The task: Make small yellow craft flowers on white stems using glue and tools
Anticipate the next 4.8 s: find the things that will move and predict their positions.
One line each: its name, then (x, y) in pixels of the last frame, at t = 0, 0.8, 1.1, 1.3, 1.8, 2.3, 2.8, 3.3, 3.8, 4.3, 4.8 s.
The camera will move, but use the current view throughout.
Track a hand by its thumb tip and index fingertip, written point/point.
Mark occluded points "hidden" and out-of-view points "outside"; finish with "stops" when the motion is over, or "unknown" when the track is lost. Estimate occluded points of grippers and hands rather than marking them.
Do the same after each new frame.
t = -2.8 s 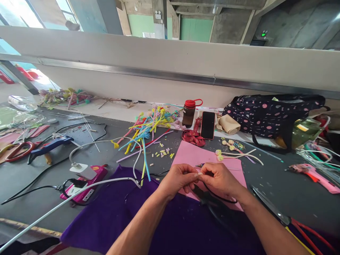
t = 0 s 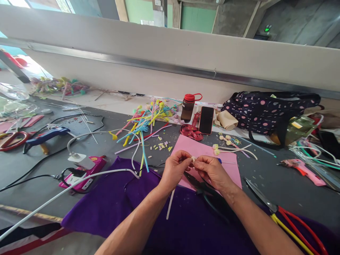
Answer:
right hand: (194, 163)/(196, 167) (195, 161)/(197, 162) (195, 160)/(195, 160) (193, 164)/(193, 160) (196, 162)/(196, 163) (199, 160)/(192, 153) (197, 163)/(193, 164) (197, 163)/(196, 167) (202, 158)/(202, 163) (196, 163)/(194, 165) (201, 158)/(200, 160)

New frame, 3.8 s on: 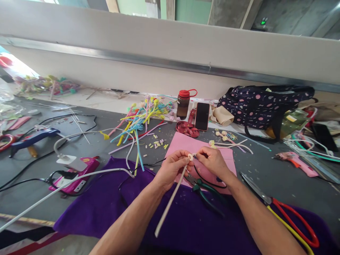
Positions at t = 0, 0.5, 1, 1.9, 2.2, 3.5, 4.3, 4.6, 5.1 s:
cream pipe-cleaner flower with long stem: (190, 157) (190, 160) (193, 156) (190, 159) (188, 160) (193, 163) (198, 169) stops
left hand: (191, 159)/(190, 158) (192, 158)/(189, 157) (192, 158)/(190, 158) (191, 158)/(190, 163) (190, 159)/(188, 164) (195, 163)/(191, 167) (200, 169)/(197, 171) (200, 170)/(196, 172) (198, 168)/(196, 170)
right hand: (197, 155)/(197, 160) (192, 160)/(189, 162) (196, 155)/(195, 157) (191, 160)/(190, 160) (191, 161)/(188, 159) (196, 163)/(193, 164) (200, 168)/(201, 170) stops

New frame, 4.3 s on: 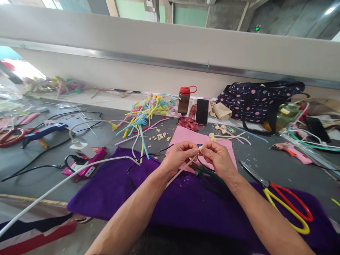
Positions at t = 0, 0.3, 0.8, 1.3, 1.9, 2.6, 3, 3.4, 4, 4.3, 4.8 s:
right hand: (201, 150)/(202, 153) (200, 150)/(202, 152) (201, 152)/(201, 153) (198, 152)/(197, 149) (200, 150)/(198, 149) (201, 154)/(193, 149) (201, 155)/(197, 154) (200, 155)/(198, 156) (201, 153)/(199, 154) (202, 151)/(199, 149) (200, 157)/(196, 156)

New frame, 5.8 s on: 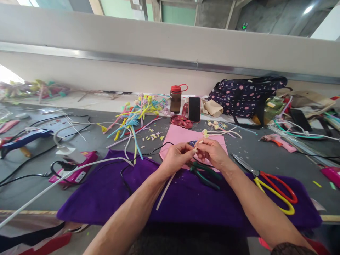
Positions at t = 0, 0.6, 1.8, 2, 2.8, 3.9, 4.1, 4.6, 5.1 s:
cream pipe-cleaner flower with long stem: (198, 145) (189, 146) (192, 147) (191, 146) (195, 146) (190, 156) (190, 157) (190, 158) (192, 151)
left hand: (199, 151)/(196, 154) (191, 144)/(189, 149) (194, 146)/(192, 149) (193, 147)/(191, 149) (194, 148)/(196, 146) (189, 154)/(197, 152) (190, 154)/(198, 153) (192, 157)/(197, 157) (191, 149)/(194, 146)
right hand: (196, 146)/(196, 148) (191, 149)/(191, 152) (195, 146)/(192, 150) (194, 147)/(191, 151) (198, 145)/(196, 151) (190, 156)/(191, 157) (190, 157)/(191, 156) (191, 159)/(193, 158) (192, 150)/(195, 152)

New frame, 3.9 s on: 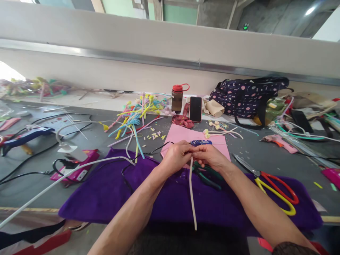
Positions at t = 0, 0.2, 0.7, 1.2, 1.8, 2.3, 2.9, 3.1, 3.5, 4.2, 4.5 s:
cream pipe-cleaner flower with long stem: (192, 156) (192, 156) (191, 158) (194, 150) (192, 148) (192, 149) (191, 148) (191, 148) (191, 148) (188, 147) (189, 150)
left hand: (190, 153)/(199, 151) (191, 154)/(199, 153) (193, 156)/(198, 157) (193, 148)/(195, 146) (194, 147)/(192, 148) (193, 148)/(192, 148) (193, 147)/(191, 149) (193, 148)/(191, 150) (194, 149)/(192, 151) (191, 149)/(189, 152) (191, 151)/(187, 154)
right hand: (192, 155)/(193, 156) (192, 156)/(192, 156) (192, 158)/(194, 157) (194, 150)/(196, 151) (192, 150)/(193, 152) (191, 154)/(192, 153) (193, 150)/(192, 148) (194, 150)/(190, 148) (194, 150)/(191, 150) (192, 151)/(188, 152) (191, 152)/(189, 154)

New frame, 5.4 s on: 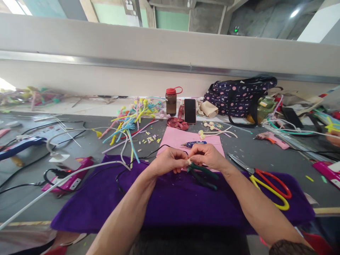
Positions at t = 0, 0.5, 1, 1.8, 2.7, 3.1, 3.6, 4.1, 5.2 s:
cream pipe-cleaner flower with long stem: (189, 161) (190, 152) (185, 149) (186, 147) (189, 150) (191, 154) (191, 153) (190, 152) (191, 150)
left hand: (191, 163)/(190, 167) (190, 152)/(190, 156) (186, 147)/(185, 152) (188, 148)/(187, 149) (190, 151)/(189, 158) (193, 154)/(195, 162) (193, 154)/(193, 159) (191, 152)/(191, 156) (190, 150)/(190, 155)
right hand: (190, 159)/(191, 160) (192, 150)/(192, 151) (189, 151)/(190, 153) (191, 149)/(191, 150) (190, 150)/(187, 149) (193, 152)/(189, 153) (193, 151)/(190, 151) (191, 154)/(189, 151) (192, 150)/(190, 150)

